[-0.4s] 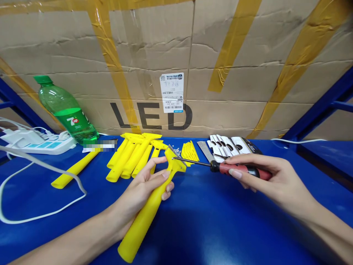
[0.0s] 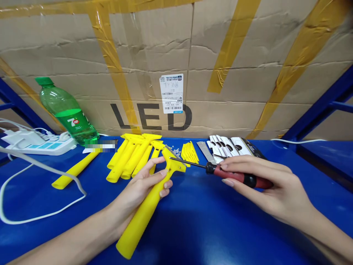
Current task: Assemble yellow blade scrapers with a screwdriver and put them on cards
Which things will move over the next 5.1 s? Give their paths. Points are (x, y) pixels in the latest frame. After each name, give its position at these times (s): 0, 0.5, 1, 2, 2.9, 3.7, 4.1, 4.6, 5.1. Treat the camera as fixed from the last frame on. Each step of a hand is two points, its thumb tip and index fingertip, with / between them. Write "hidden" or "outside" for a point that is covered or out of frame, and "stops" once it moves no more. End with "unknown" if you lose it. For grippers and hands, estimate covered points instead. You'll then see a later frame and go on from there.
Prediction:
red and black screwdriver: (225, 172) (222, 164) (220, 160) (220, 161) (223, 163) (224, 164) (223, 164) (224, 161) (224, 160)
right hand: (227, 179)/(222, 170) (243, 154)/(231, 158) (238, 161)/(233, 155) (239, 159)/(232, 153) (238, 170)/(231, 158) (241, 156)/(231, 157) (244, 157)/(235, 155) (241, 160)/(237, 156) (236, 164)/(234, 158)

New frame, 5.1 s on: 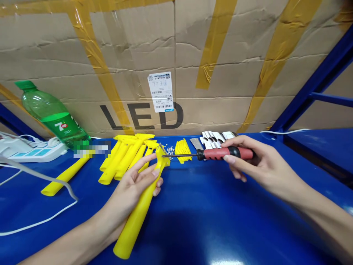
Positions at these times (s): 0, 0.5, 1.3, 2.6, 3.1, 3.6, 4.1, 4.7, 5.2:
yellow blade scraper: (142, 201) (141, 199) (137, 196) (140, 197) (136, 196) (141, 188) (149, 179) (181, 168) (188, 171)
red and black screwdriver: (212, 154) (208, 157) (204, 159) (210, 165) (208, 172) (211, 148) (205, 168) (207, 165) (207, 165)
left hand: (164, 168)/(156, 154) (162, 166)/(157, 155) (161, 162)/(152, 155) (163, 167)/(156, 161) (162, 167)/(156, 160) (154, 156)/(142, 141) (170, 152)/(168, 151) (201, 148)/(196, 144) (208, 153)/(204, 147)
right hand: (223, 156)/(222, 151) (222, 155)/(219, 153) (213, 162)/(207, 154) (211, 162)/(202, 163) (208, 167)/(199, 171) (214, 149)/(208, 145) (203, 175)/(196, 167) (244, 152)/(232, 138) (249, 154)/(228, 148)

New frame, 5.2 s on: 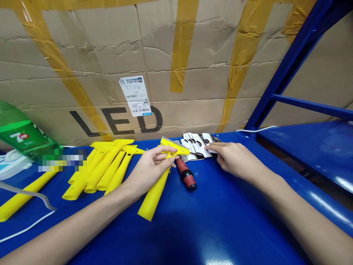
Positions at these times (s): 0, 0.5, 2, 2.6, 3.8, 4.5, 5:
yellow blade scraper: (160, 177) (153, 178) (136, 152) (136, 152) (144, 160) (150, 174) (154, 182)
black and white packaging card: (211, 144) (210, 133) (165, 174) (158, 174) (151, 172) (153, 174) (152, 166)
left hand: (179, 157)/(178, 151) (168, 155)/(168, 147) (136, 146)/(127, 132) (134, 144)/(127, 126) (130, 140)/(133, 134) (135, 147)/(128, 149) (137, 145)/(141, 149)
right hand: (222, 154)/(205, 149) (219, 141)/(212, 138) (164, 170)/(179, 172) (149, 176)/(155, 163) (146, 157)/(154, 150) (145, 177)/(152, 141) (142, 171)/(153, 143)

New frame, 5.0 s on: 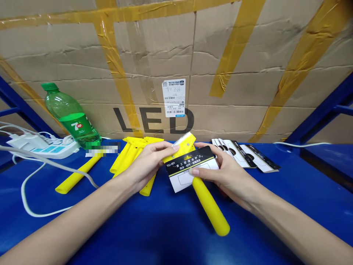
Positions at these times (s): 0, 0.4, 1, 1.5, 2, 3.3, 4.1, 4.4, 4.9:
yellow blade scraper: (200, 185) (195, 166) (180, 159) (177, 159) (152, 162) (82, 178) (87, 170) stops
black and white packaging card: (192, 168) (198, 150) (198, 145) (197, 148) (179, 150) (113, 152) (106, 148) stops
yellow scraper handle: hidden hidden hidden hidden hidden (125, 163) (125, 163) (140, 156) (166, 153)
left hand: (182, 146)/(182, 149) (172, 135)/(182, 146) (186, 161)/(186, 153) (186, 163)/(184, 151) (162, 165)/(164, 155) (101, 156)/(104, 154) (119, 149)/(124, 148) (145, 154)/(144, 146) (164, 157)/(166, 148)
right hand: (191, 172)/(194, 145) (195, 151)/(198, 138) (202, 144)/(209, 135) (201, 148)/(204, 135) (178, 148)/(181, 137) (122, 149)/(118, 151) (155, 165)/(150, 166) (165, 164)/(161, 168) (199, 140)/(197, 140)

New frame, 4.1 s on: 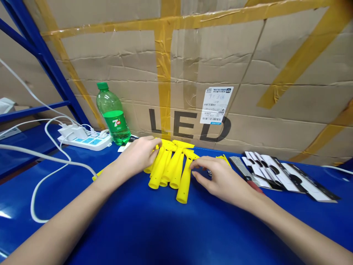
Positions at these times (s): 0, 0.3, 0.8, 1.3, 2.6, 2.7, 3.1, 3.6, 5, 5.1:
yellow scraper handle: (160, 163) (174, 159) (211, 162) (231, 174) (210, 162) (210, 163) (210, 164) (209, 173) (198, 176) (199, 176)
silver metal blade: hidden hidden hidden hidden hidden hidden (247, 161) (262, 171) (232, 180) (232, 181)
left hand: (157, 149)/(159, 149) (181, 158)/(179, 150) (212, 166)/(213, 156) (249, 181)/(244, 165) (227, 169)/(222, 158) (227, 170)/(222, 159) (228, 172)/(223, 160) (228, 179)/(225, 169) (208, 180)/(215, 170) (209, 181)/(215, 171)
right hand: (196, 172)/(190, 172) (210, 173)/(206, 177) (257, 154)/(244, 152) (278, 186)/(270, 183) (247, 166)/(245, 162) (247, 167)/(245, 163) (251, 165)/(245, 161) (263, 170)/(257, 161) (228, 183)/(224, 171) (228, 184)/(222, 167)

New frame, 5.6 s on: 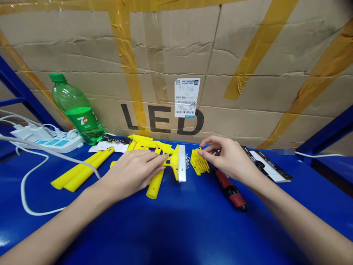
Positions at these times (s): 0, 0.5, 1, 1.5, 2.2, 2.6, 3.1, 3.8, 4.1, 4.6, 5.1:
yellow scraper handle: (154, 163) (152, 162) (161, 164) (166, 171) (169, 175) (173, 178) (167, 173) (149, 162) (150, 162) (150, 165) (154, 167)
silver metal blade: (182, 163) (179, 162) (187, 165) (196, 173) (198, 178) (205, 183) (199, 175) (176, 162) (176, 163) (177, 166) (183, 166)
small yellow clamp plate: hidden (204, 157) (211, 147) (233, 167) (213, 175) (203, 178) (193, 174) (171, 161) (171, 163) (172, 166) (178, 167)
left hand: (164, 168)/(167, 159) (162, 166)/(165, 158) (170, 170)/(172, 162) (176, 178)/(179, 168) (179, 183)/(183, 171) (181, 187)/(188, 173) (163, 175)/(186, 172) (150, 167)/(165, 162) (149, 168)/(165, 163) (148, 171)/(166, 166) (159, 173)/(172, 167)
right hand: (199, 151)/(199, 149) (208, 158)/(203, 154) (213, 151)/(210, 142) (233, 166)/(230, 164) (211, 178)/(216, 174) (198, 185)/(209, 170) (191, 176)/(194, 166) (189, 162)/(184, 164) (191, 164)/(184, 165) (188, 162)/(192, 160) (189, 178)/(186, 186)

